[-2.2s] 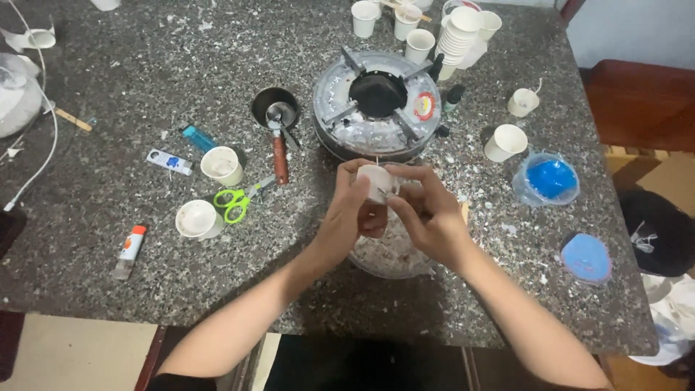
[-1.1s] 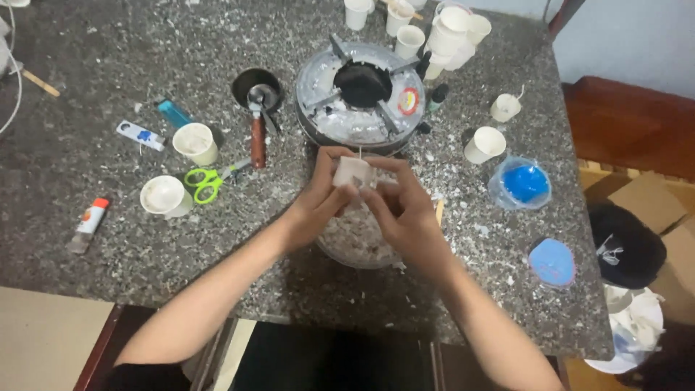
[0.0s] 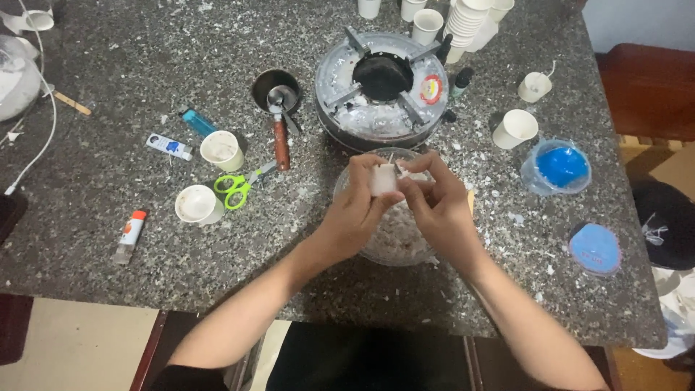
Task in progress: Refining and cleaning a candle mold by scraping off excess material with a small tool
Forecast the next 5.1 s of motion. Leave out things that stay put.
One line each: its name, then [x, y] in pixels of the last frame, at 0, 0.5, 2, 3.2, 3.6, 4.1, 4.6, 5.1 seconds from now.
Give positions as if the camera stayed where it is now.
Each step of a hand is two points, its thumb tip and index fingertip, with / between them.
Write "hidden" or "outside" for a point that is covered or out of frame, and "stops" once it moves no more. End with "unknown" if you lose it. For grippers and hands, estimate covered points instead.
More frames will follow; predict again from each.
small metal scraping blade: [400, 172] [410, 176] [404, 178] [405, 184] [393, 196] [392, 198] [408, 182] [395, 198]
left hand: [401, 191]/[385, 170] [398, 196]/[392, 157] [396, 201]/[392, 144] [401, 213]/[389, 137] [397, 204]/[382, 130] [397, 203]/[386, 131] [398, 208]/[392, 141] [382, 189]/[396, 148]
right hand: [401, 179]/[398, 175] [413, 186]/[407, 160] [413, 187]/[407, 174] [409, 191]/[404, 174] [400, 203]/[400, 173] [396, 210]/[398, 176] [414, 190]/[410, 182] [401, 200]/[394, 167]

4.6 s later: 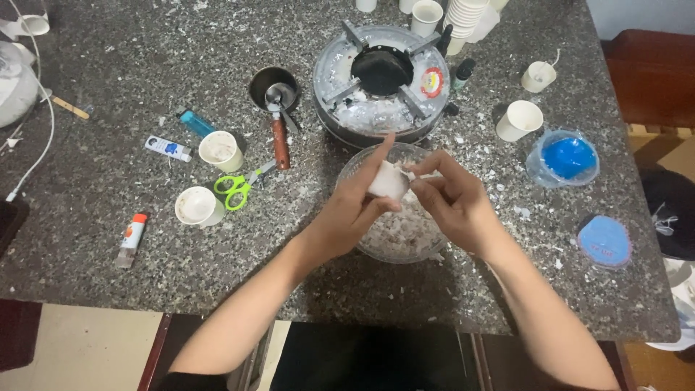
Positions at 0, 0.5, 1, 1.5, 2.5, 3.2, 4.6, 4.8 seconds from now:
small metal scraping blade: [410, 177] [397, 194] [395, 189] [399, 189] [401, 187] [402, 186] [401, 187] [393, 195]
left hand: [400, 204]/[392, 136] [383, 185]/[397, 143] [389, 193]/[390, 137] [396, 199]/[392, 137] [395, 202]/[392, 143] [399, 206]/[397, 150] [380, 186]/[383, 137] [377, 185]/[373, 135]
right hand: [417, 185]/[412, 177] [404, 196]/[395, 162] [403, 197]/[396, 161] [409, 197]/[398, 166] [408, 194]/[399, 167] [410, 198]/[401, 174] [407, 197]/[401, 162] [400, 204]/[395, 166]

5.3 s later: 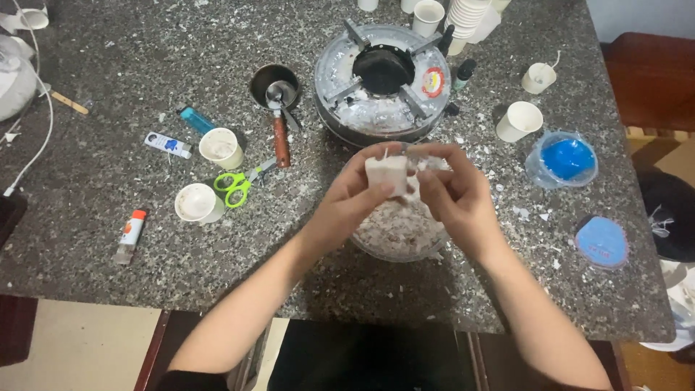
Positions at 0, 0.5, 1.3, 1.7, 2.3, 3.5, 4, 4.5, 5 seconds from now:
small metal scraping blade: [417, 168] [411, 183] [402, 189] [405, 192] [401, 195] [419, 180] [411, 183] [402, 195] [402, 190]
left hand: [397, 189]/[403, 143] [384, 175]/[402, 140] [401, 196]/[395, 149] [400, 203]/[391, 156] [399, 198]/[388, 153] [406, 207]/[396, 168] [402, 205]/[394, 165] [400, 201]/[390, 160] [404, 201]/[393, 157]
right hand: [425, 175]/[411, 152] [414, 185]/[415, 152] [411, 196]/[404, 153] [413, 199]/[407, 164] [409, 202]/[402, 166] [427, 188]/[416, 172] [420, 193]/[410, 170] [408, 202]/[401, 171] [412, 201]/[407, 172]

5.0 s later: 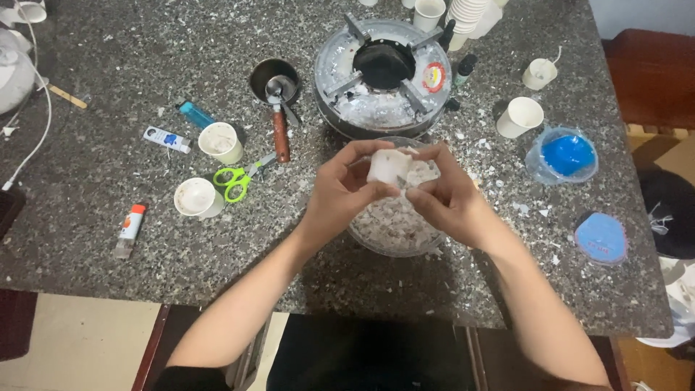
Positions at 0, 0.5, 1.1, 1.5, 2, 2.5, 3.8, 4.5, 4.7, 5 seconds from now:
small white wax candle: [389, 168] [391, 170] [387, 166] [395, 179] [370, 150] [374, 153] [381, 156] stops
small metal scraping blade: [402, 184] [411, 178] [401, 185] [420, 169] [421, 156] [415, 152] [400, 163] stops
left hand: [404, 194]/[393, 150] [407, 197]/[397, 147] [401, 193]/[391, 148] [406, 205]/[393, 163] [384, 167]/[362, 133] [379, 166]/[372, 129] [390, 177]/[383, 133] stops
right hand: [412, 194]/[407, 165] [417, 191]/[407, 161] [408, 194]/[397, 158] [423, 176]/[410, 165] [423, 164]/[404, 161] [419, 166]/[402, 152] [412, 170]/[399, 143] stops

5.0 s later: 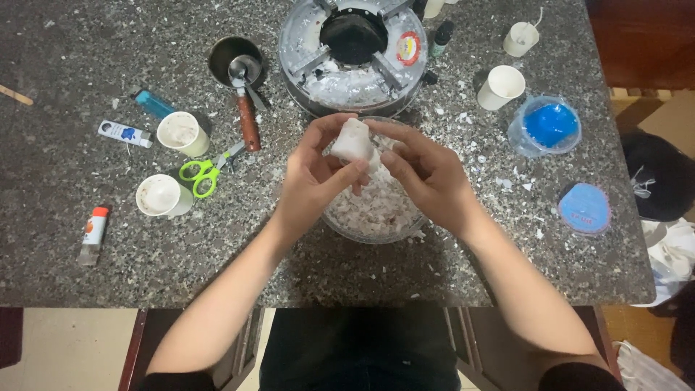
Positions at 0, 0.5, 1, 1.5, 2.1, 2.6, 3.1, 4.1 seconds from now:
small metal scraping blade: [377, 146] [377, 146] [375, 159] [374, 154] [369, 169] [366, 169] [362, 170] [379, 161]
left hand: [364, 165]/[352, 119] [364, 165]/[352, 119] [358, 163]/[352, 115] [362, 168]/[344, 125] [366, 174]/[353, 130] [345, 149]/[362, 126] [336, 140]/[366, 133] [358, 162]/[345, 112]
right hand: [385, 155]/[370, 125] [387, 155]/[371, 130] [386, 169]/[366, 128] [379, 164]/[367, 136] [377, 178]/[363, 141] [372, 177]/[361, 122] [365, 180]/[358, 142] [380, 169]/[370, 136]

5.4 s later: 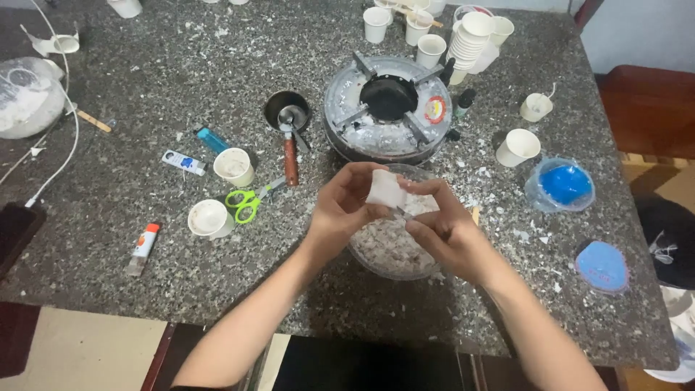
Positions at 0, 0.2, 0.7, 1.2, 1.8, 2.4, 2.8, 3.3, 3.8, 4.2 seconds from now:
small white wax candle: [386, 190] [389, 192] [388, 194] [387, 195] [386, 193] [396, 195] stops
small metal scraping blade: [401, 213] [413, 203] [413, 204] [412, 208] [409, 204] [409, 209] [418, 201] [421, 194] [417, 203] [421, 202]
left hand: [395, 211]/[385, 167] [399, 213]/[389, 169] [397, 214]/[389, 171] [394, 213]/[387, 171] [396, 215]/[386, 174] [404, 222]/[398, 171] [404, 225]/[398, 176] [406, 224]/[398, 177] stops
right hand: [410, 224]/[404, 197] [410, 209]/[404, 191] [409, 213]/[402, 191] [417, 218]/[408, 197] [412, 216]/[405, 193] [413, 215]/[405, 175] [419, 208]/[419, 192] [425, 204]/[419, 187] [426, 208]/[416, 188] [421, 209]/[412, 186]

